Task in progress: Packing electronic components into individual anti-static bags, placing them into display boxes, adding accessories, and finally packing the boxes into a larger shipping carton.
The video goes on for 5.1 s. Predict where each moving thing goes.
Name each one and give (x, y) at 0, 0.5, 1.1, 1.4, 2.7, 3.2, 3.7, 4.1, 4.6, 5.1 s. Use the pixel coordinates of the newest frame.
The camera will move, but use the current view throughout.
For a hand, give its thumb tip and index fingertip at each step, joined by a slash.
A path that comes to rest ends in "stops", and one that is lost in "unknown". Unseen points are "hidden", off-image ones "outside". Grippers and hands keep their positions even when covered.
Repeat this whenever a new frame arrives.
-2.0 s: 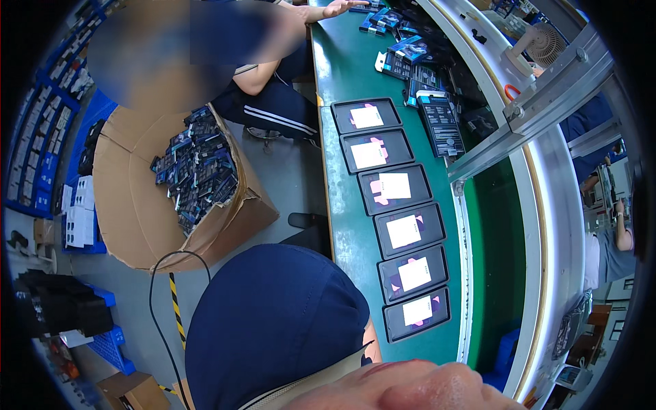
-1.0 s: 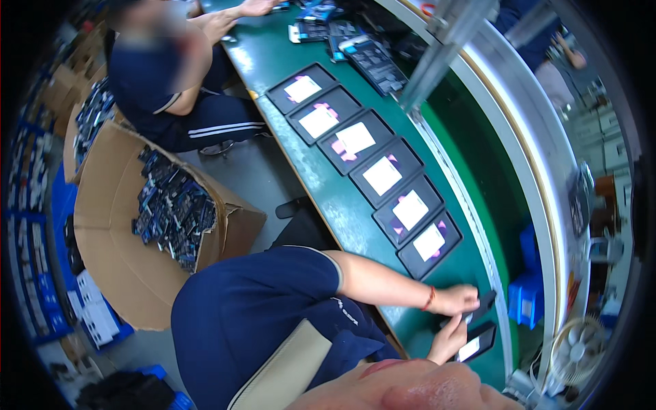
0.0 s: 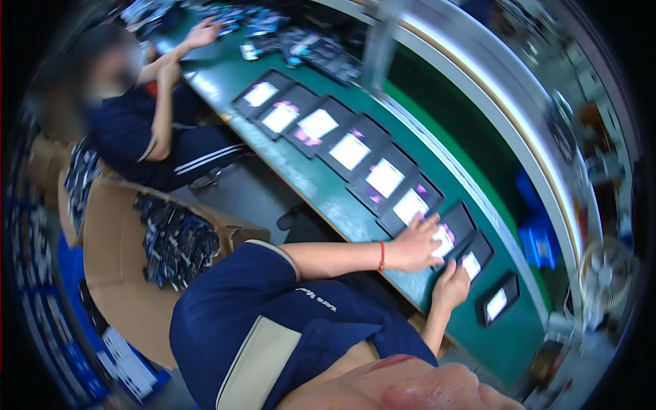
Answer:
black plastic tray with card: (474, 259) (459, 252) stops
left hand: (436, 263)/(440, 242) (289, 113)/(269, 96) (310, 126)/(293, 108) unknown
right hand: (452, 262)/(452, 274) (426, 273)/(448, 254) (435, 286)/(455, 274) (435, 286)/(455, 275) (436, 290)/(450, 284) (436, 294)/(450, 288) (435, 295)/(450, 289) (432, 301)/(444, 293) (428, 289)/(448, 274) (446, 262)/(477, 249)

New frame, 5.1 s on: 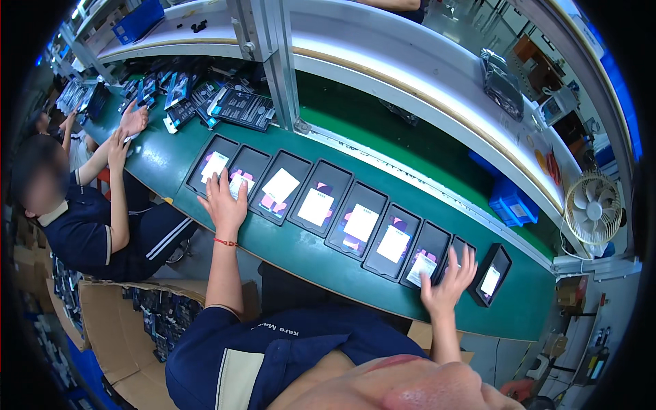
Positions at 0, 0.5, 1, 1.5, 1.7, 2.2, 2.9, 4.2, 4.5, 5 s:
component in anti-static bag: (400, 113) (393, 109) (384, 116) (341, 160) (307, 179) (219, 156) stops
component in anti-static bag: hidden hidden hidden (371, 126) (371, 126) (386, 117) (389, 121) (251, 168) (248, 173) (248, 173)
component in anti-static bag: hidden hidden hidden hidden hidden hidden hidden hidden (357, 136) (297, 192)
left hand: (244, 184)/(223, 170) (248, 184)/(228, 173) (242, 189)/(231, 179) (346, 216)/(342, 183) (299, 201)/(303, 179) (224, 180)/(225, 162) (224, 175)/(224, 161) (254, 191)/(250, 179) (259, 195)/(247, 174) (286, 206)/(281, 171)
right hand: (424, 268)/(451, 246) (395, 110)/(402, 85) (388, 135)/(379, 120) (357, 194)/(355, 185) (341, 186)/(340, 171) (374, 142)/(378, 121) (384, 122)/(403, 114) (402, 108)/(406, 93) (356, 153)/(354, 143) (325, 187)/(325, 174)

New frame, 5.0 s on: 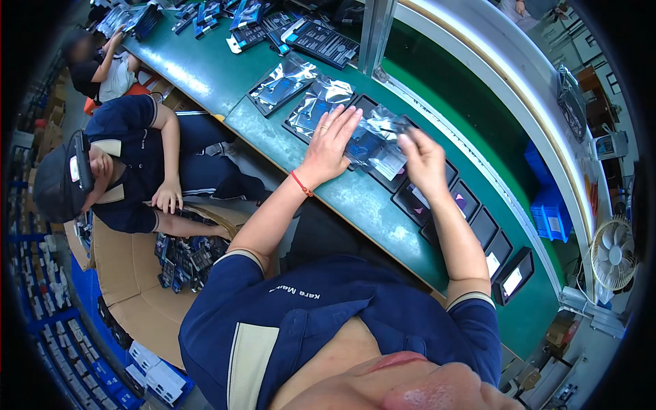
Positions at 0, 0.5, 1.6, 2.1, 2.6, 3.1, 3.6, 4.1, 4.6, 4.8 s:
black plastic tray with card: (395, 168) (395, 168) (395, 168) (370, 184) (342, 209) (384, 185) (390, 187) (412, 183) (430, 181) (418, 183)
component in anti-static bag: (369, 136) (364, 123) (356, 127) stops
component in anti-static bag: (392, 147) (401, 144) (396, 156) (373, 175) (351, 197) (400, 171) (406, 177) (424, 175) (438, 175) (427, 178)
left hand: (352, 148)/(359, 111) (354, 154)/(362, 130) (367, 176)/(371, 145) (364, 233)/(361, 194) (328, 228)/(334, 219) (207, 245)/(201, 244) (252, 265)/(249, 265) (259, 263)/(250, 261) (269, 255)/(260, 261) (274, 257)/(265, 262)
right hand: (400, 139)/(401, 127) (403, 167)/(402, 146) (404, 185)/(421, 169) (395, 175)/(402, 178) (348, 200)/(342, 205) (394, 186)/(399, 169) (396, 188)/(410, 171) (417, 189)/(427, 168) (434, 191)/(441, 175) (422, 186)/(429, 171)

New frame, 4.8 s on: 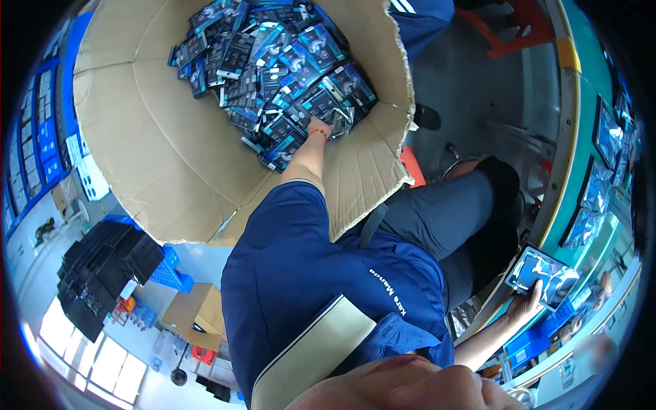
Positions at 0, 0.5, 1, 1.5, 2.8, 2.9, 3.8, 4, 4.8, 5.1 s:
black plastic tray with card: (541, 278) (540, 270) (544, 260) (546, 251) (546, 251) (546, 251) (548, 268) (550, 270) (538, 279) (536, 273)
component in anti-static bag: (543, 277) (542, 269) (546, 259) (548, 252) (548, 252) (548, 252) (550, 266) (552, 268) (540, 279) (539, 274)
empty anti-static bag: (340, 120) (349, 83) (566, 287) (517, 399) hidden hidden hidden hidden hidden hidden
black and blue display box: hidden hidden hidden hidden hidden hidden hidden hidden (322, 91) (303, 80)
left hand: (334, 125)/(316, 119) (334, 86)/(331, 77) (435, 113)/(441, 92) (471, 264)/(471, 262) (466, 175)/(462, 170) (462, 159)/(457, 154) (324, 111)/(309, 98) (335, 113)/(312, 90) (324, 96)/(321, 100) (304, 78)/(293, 73)
right hand: (540, 283)/(547, 275) (537, 278)/(544, 270) (550, 279)/(555, 298) (469, 285)/(468, 283) (425, 293)/(421, 293) (425, 293)/(421, 293) (552, 259)/(541, 274) (551, 262)/(547, 269) (538, 272)/(538, 270) (533, 275)/(531, 273)

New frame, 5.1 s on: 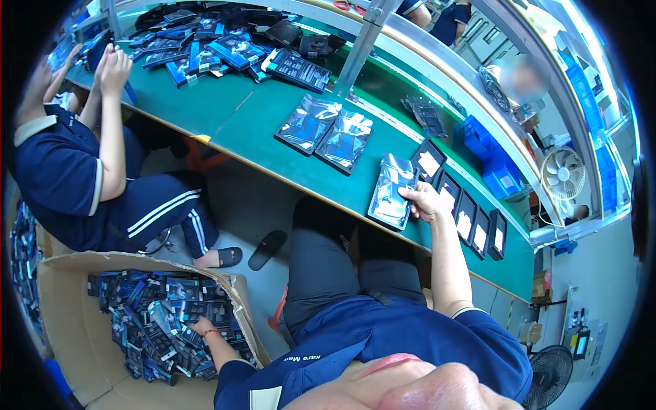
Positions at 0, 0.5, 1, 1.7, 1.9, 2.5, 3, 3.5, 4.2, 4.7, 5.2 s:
black plastic tray with card: (393, 193) (407, 199) (475, 225) (454, 188) (454, 246) (420, 248) (437, 202) (441, 202) (427, 197) (422, 209) (418, 204)
component in anti-static bag: (394, 190) (409, 195) (478, 222) (459, 190) (455, 249) (447, 221) (439, 200) (443, 199) (429, 194) (426, 204) (418, 198)
black and blue display box: (205, 313) (262, 261) (375, 216) (398, 231) (393, 221) (389, 221) (382, 235) (388, 232) (393, 226) (393, 232) (397, 228)
left hand: (204, 311)/(196, 315) (248, 279)/(218, 243) (395, 228)/(388, 187) (400, 243)/(399, 184) (395, 236)/(396, 175) (394, 233)/(392, 173) (396, 243)/(403, 189) (394, 244)/(407, 192) (397, 242)/(393, 185) (401, 247)/(405, 190) (402, 243)/(405, 184)
right hand: (403, 190)/(404, 192) (414, 201)/(410, 196) (475, 226)/(473, 223) (456, 199)/(454, 196) (450, 241)/(452, 233) (430, 247)/(434, 244) (443, 203)/(439, 199) (442, 207)/(437, 203) (424, 209)/(419, 199) (439, 195)/(440, 191) (425, 209)/(433, 206)

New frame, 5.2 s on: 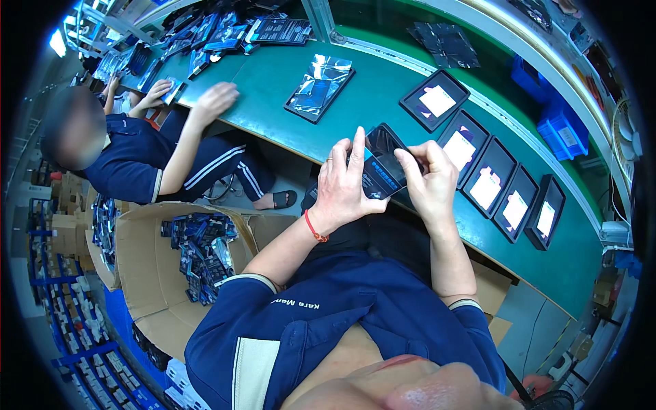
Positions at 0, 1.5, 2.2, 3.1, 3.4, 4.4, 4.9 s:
black and blue display box: (361, 178) (360, 179) (364, 178) (369, 180) (376, 175) (375, 180) (376, 181)
left hand: (380, 196)/(359, 127) (377, 198)/(385, 136) (383, 193)/(389, 132) (384, 201)/(378, 137) (390, 195)/(378, 133) (391, 202)/(379, 145) (391, 205)/(380, 146)
right hand: (398, 157)/(412, 154) (399, 182)/(404, 156) (410, 167)/(414, 155) (398, 184)/(390, 166) (409, 183)/(413, 143) (409, 167)/(405, 159) (406, 176)/(404, 158)

